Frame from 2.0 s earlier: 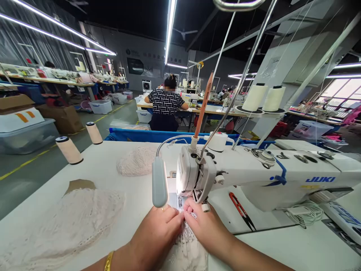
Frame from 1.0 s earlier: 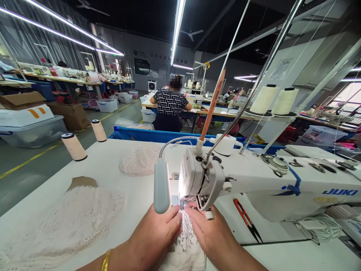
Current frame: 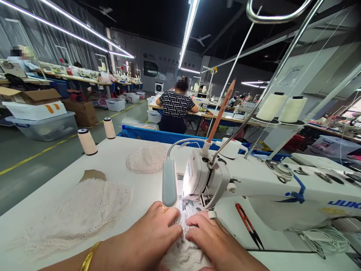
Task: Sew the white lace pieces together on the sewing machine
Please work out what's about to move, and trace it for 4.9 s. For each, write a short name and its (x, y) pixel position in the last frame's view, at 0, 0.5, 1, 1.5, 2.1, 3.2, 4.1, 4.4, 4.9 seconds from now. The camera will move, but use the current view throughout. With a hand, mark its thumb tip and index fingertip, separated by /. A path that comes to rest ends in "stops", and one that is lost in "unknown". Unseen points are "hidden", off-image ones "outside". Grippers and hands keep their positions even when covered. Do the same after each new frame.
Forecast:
white lace piece: (184, 237) (186, 213) (184, 212) (183, 214) (187, 220) (188, 208) (187, 209) (186, 209) (186, 203)
left hand: (171, 255)/(176, 243) (176, 220)/(179, 220) unknown
right hand: (187, 254)/(189, 238) (201, 214)/(193, 215) (198, 210)/(191, 215) (198, 211)/(191, 219) (192, 245)/(196, 252) (197, 211)/(190, 218) (200, 232)/(189, 232) (199, 231)/(186, 228) (201, 221)/(187, 215)

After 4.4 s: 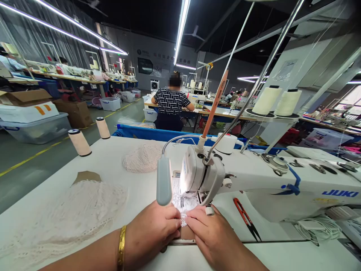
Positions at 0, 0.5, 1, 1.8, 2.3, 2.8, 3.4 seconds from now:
white lace piece: (184, 206) (184, 200) (183, 200) (178, 236) (185, 231) (183, 222) (183, 209)
left hand: (182, 226)/(184, 231) (181, 212)/(181, 216) (178, 213)/(179, 213) (175, 214)/(172, 224) (178, 228)/(176, 237) (176, 216)/(178, 225) (174, 229)/(176, 243)
right hand: (197, 227)/(184, 225) (199, 218)/(184, 213) (198, 215)/(183, 206) (196, 228)/(182, 229) (198, 228)/(188, 233) (201, 221)/(187, 218) (196, 231)/(185, 232)

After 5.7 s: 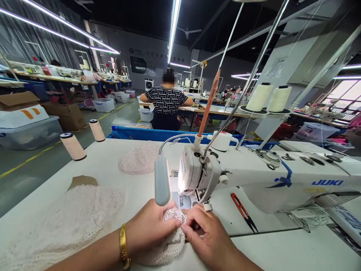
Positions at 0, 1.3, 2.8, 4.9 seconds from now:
white lace piece: (169, 237) (176, 238) (176, 241) (180, 205)
left hand: (177, 221)/(174, 222) (183, 219)/(180, 223) (178, 214)/(179, 224) (172, 207)/(174, 216)
right hand: (187, 224)/(189, 230) (190, 217)/(188, 225) (187, 210)/(186, 217) (188, 206)/(186, 218)

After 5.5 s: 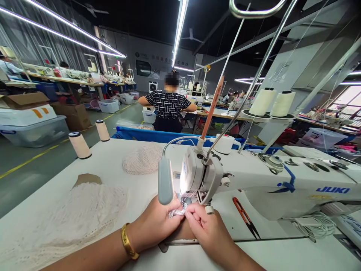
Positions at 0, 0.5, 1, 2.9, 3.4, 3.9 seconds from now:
white lace piece: (177, 211) (179, 209) (179, 208) (188, 221) (188, 215) (188, 212)
left hand: (179, 211)/(178, 221) (179, 222)/(179, 239) (177, 220)/(182, 235) (178, 234)/(174, 236) (177, 228)/(177, 238) (175, 223)/(177, 236)
right hand: (189, 211)/(188, 224) (192, 220)/(189, 233) (195, 223)/(188, 232) (209, 213)/(200, 214) (199, 232)/(197, 239) (201, 228)/(196, 234)

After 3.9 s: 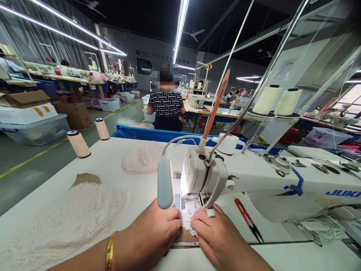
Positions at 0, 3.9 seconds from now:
white lace piece: (189, 215) (142, 158)
white lace piece: (81, 213) (170, 270)
left hand: (175, 225)/(177, 239) (167, 259)/(168, 245)
right hand: (202, 230)/(197, 237) outside/(168, 244)

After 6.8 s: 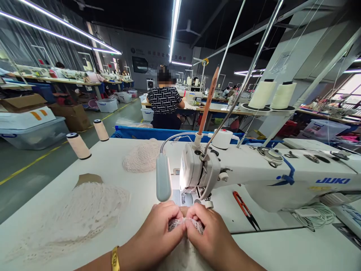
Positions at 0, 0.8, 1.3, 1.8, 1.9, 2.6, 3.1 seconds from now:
white lace piece: (184, 233) (186, 241) (187, 234) (187, 231) (188, 231) (187, 229) (186, 218)
left hand: (183, 220)/(175, 230) (181, 215)/(184, 222) (177, 215)/(185, 217) (178, 212)/(185, 214) (177, 213)/(184, 214) (176, 209)/(184, 212) (176, 225)/(176, 235)
right hand: (191, 219)/(191, 226) (194, 213)/(186, 216) (196, 207)/(185, 207) (196, 205)/(185, 202) (196, 206)/(187, 204) (196, 204)/(187, 205) (196, 230)/(191, 233)

